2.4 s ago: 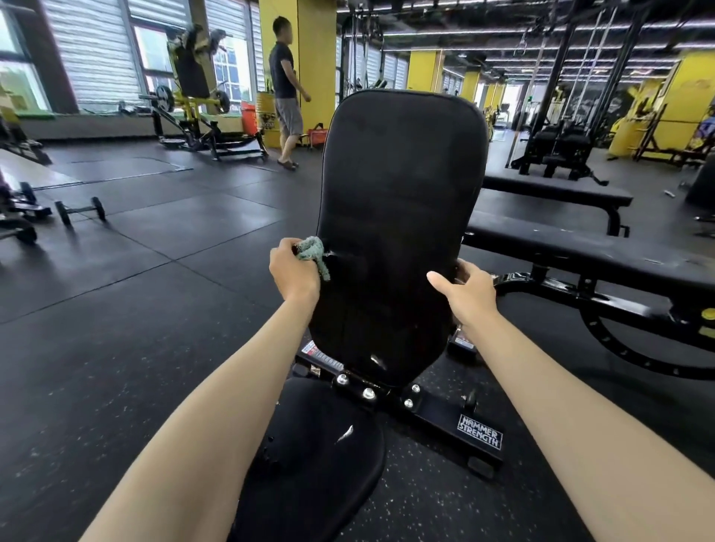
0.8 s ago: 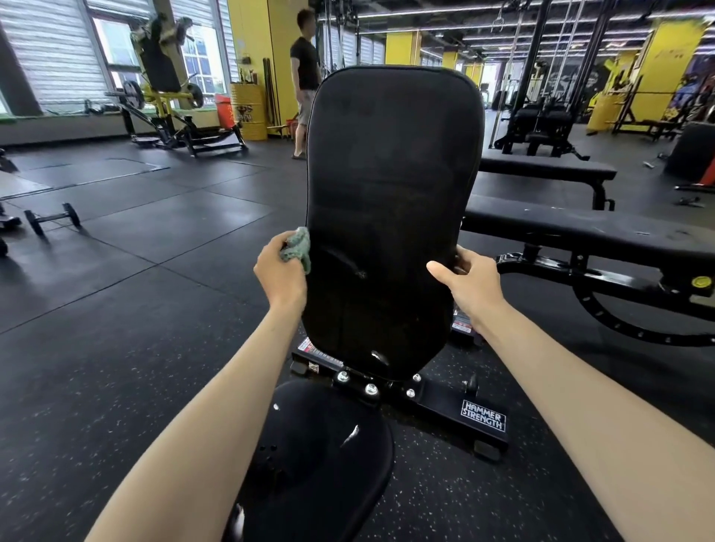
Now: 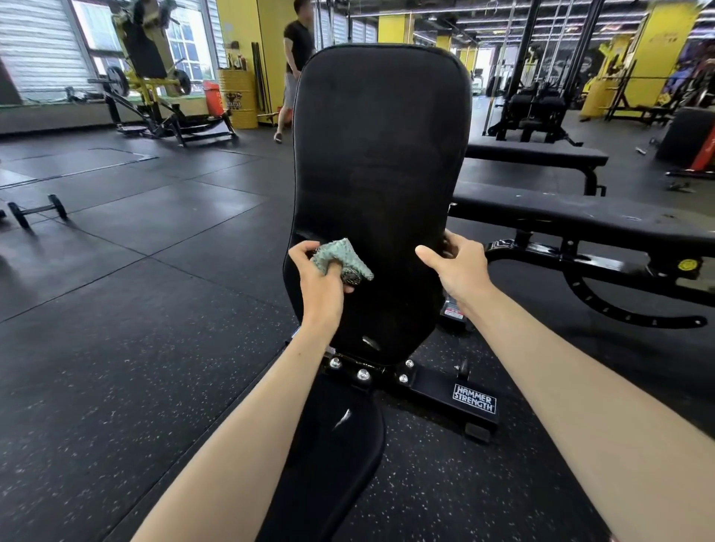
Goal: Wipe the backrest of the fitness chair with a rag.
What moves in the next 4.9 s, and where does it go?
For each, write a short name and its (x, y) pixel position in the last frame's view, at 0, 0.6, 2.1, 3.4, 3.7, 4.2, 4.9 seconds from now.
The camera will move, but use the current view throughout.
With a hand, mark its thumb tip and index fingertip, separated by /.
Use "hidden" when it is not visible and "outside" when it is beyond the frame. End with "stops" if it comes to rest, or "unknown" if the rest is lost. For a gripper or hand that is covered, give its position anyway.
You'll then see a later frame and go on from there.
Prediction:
green mesh rag: (342, 259) (347, 266) (353, 286) (309, 239) (305, 293) (304, 258) (348, 302)
left hand: (332, 270)/(321, 247) (384, 273)/(333, 257) (342, 293)/(354, 283) (289, 265)/(308, 243) (290, 307)/(307, 294) (287, 284)/(302, 260) (340, 322)/(340, 293)

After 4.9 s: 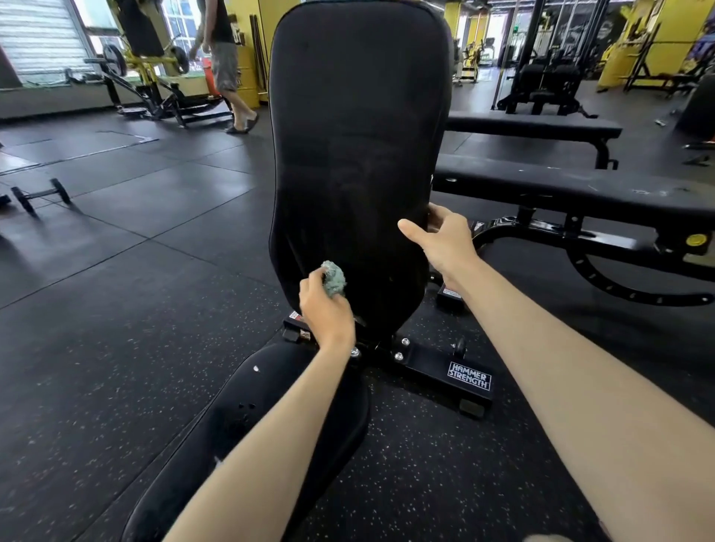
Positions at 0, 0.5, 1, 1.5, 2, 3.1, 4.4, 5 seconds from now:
green mesh rag: (333, 278) (374, 278) (390, 335) (414, 289) (329, 305) (355, 318) (259, 285) (288, 307)
left hand: (325, 299)/(324, 269) (358, 301)/(371, 268) (371, 351)/(397, 338) (399, 304)/(411, 290) (323, 326)/(324, 301) (344, 334)/(351, 314) (256, 304)/(250, 286) (282, 323)/(285, 308)
right hand: (398, 223)/(406, 205) (400, 219)/(408, 208) (400, 218)/(411, 206) (399, 222)/(410, 212) (396, 220)/(405, 213) (399, 277)/(425, 249) (399, 279)/(405, 256) (400, 279)/(408, 252)

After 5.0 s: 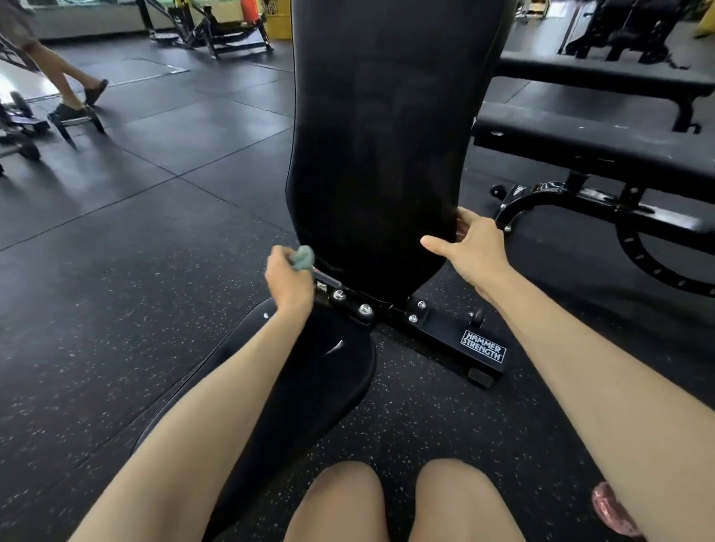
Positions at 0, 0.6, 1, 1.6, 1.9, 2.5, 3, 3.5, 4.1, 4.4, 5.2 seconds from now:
green mesh rag: (302, 258) (345, 275) (375, 288) (417, 283) (438, 262) (430, 129) (354, 232) (350, 238) (341, 39) outside outside
left hand: (294, 274)/(298, 259) (339, 290)/(342, 276) (367, 285)/(367, 282) (419, 268)/(399, 265) (436, 256)/(434, 248) (433, 140)/(433, 124) (340, 242)/(349, 219) (326, 233)/(346, 222) outside/(336, 8) outside unknown
right hand: (421, 240)/(435, 211) (420, 241)/(432, 216) (423, 239)/(439, 212) (417, 239)/(432, 220) (468, 176)/(444, 215) (499, 149)/(443, 189) (424, 206)/(445, 186) (430, 202)/(445, 186) (321, 47)/(364, 73) outside outside

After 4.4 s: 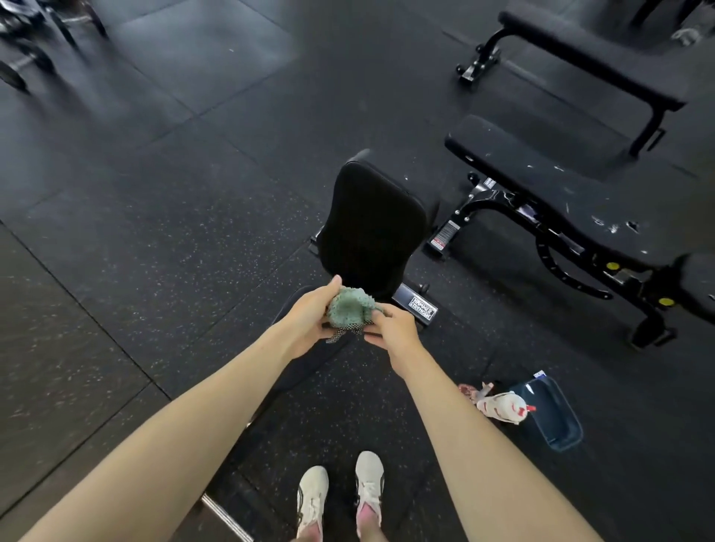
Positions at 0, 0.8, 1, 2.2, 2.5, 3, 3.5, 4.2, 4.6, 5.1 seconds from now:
green mesh rag: (351, 310) (368, 310) (382, 303) (352, 303) (319, 297) (326, 274) (355, 241) (409, 220) (375, 193) (354, 183)
left hand: (343, 282)/(357, 295) (349, 295)/(353, 294) (364, 287)/(368, 285) (349, 305)/(355, 298) (311, 297)/(319, 289) (318, 267)/(333, 265) (360, 239)/(351, 230) (405, 234)/(406, 216) (373, 204)/(372, 189) (350, 195)/(352, 178)
right hand: (374, 313)/(364, 306) (387, 322)/(387, 307) (401, 305)/(401, 304) (355, 286)/(344, 289) (326, 306)/(324, 285) (335, 265)/(338, 265) (396, 254)/(405, 233) (416, 231)/(444, 193) (414, 224)/(439, 198) (415, 223)/(438, 197)

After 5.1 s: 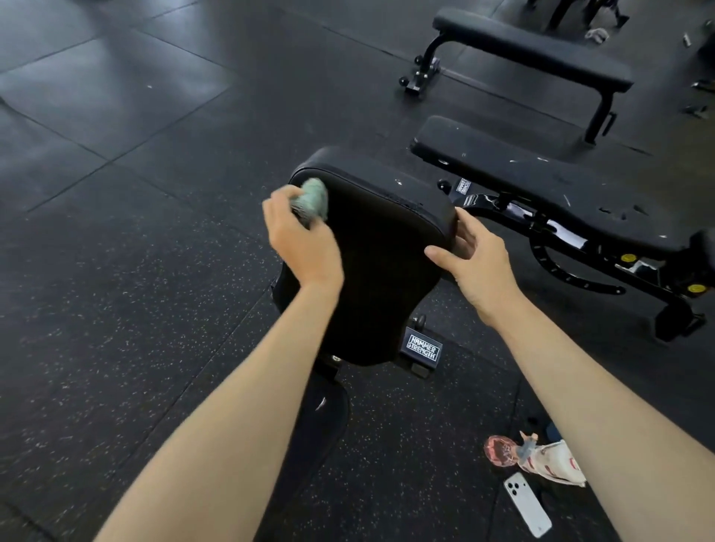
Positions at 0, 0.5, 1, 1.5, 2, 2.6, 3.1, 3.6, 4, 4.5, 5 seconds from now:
green mesh rag: (311, 201) (418, 253) (448, 294) (403, 301) (397, 298) (376, 287) (328, 254) (351, 275) (309, 245) (311, 252) (382, 281)
left hand: (308, 223)/(305, 194) (405, 263)/(415, 246) (433, 313)/(448, 293) (384, 311)/(400, 296) (376, 305)/(390, 292) (356, 303)/(367, 283) (321, 273)/(326, 250) (337, 292)/(345, 274) (309, 268)/(306, 243) (303, 272)/(307, 251) (375, 279)/(389, 274)
right hand: (424, 252)/(451, 205) (423, 254)/(435, 209) (470, 278)/(455, 214) (461, 289)/(444, 233) (438, 285)/(446, 230) (417, 268)/(446, 227) (415, 268)/(444, 226) (415, 266)/(439, 225) (416, 265)/(439, 224) (391, 296)/(452, 260) (392, 336)/(445, 316)

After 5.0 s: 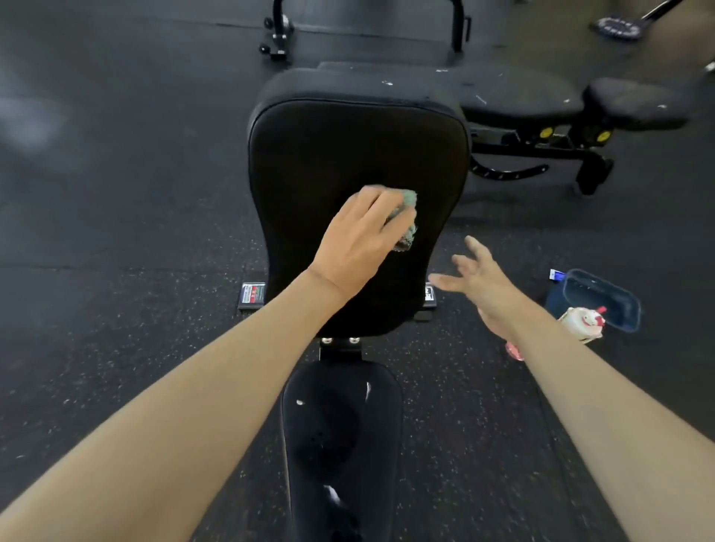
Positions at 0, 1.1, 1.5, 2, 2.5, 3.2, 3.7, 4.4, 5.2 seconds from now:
green mesh rag: (402, 219) (415, 266) (436, 235) (434, 239) (415, 250) (375, 294) (372, 288) (312, 260) (319, 303)
left hand: (391, 223)/(409, 206) (403, 268)/(421, 247) (404, 232)/(439, 221) (403, 235)/(438, 223) (389, 249)/(413, 235) (356, 297)/(376, 278) (345, 293)/(376, 277) (289, 278)/(310, 248) (296, 311)/(320, 294)
right hand: (427, 279)/(461, 236) (404, 257)/(404, 239) (398, 261)/(397, 241) (445, 233)/(410, 238) (446, 224)/(405, 231) (446, 221)/(413, 222) (439, 224)/(417, 221) (409, 243)/(402, 232) (397, 249)/(402, 239)

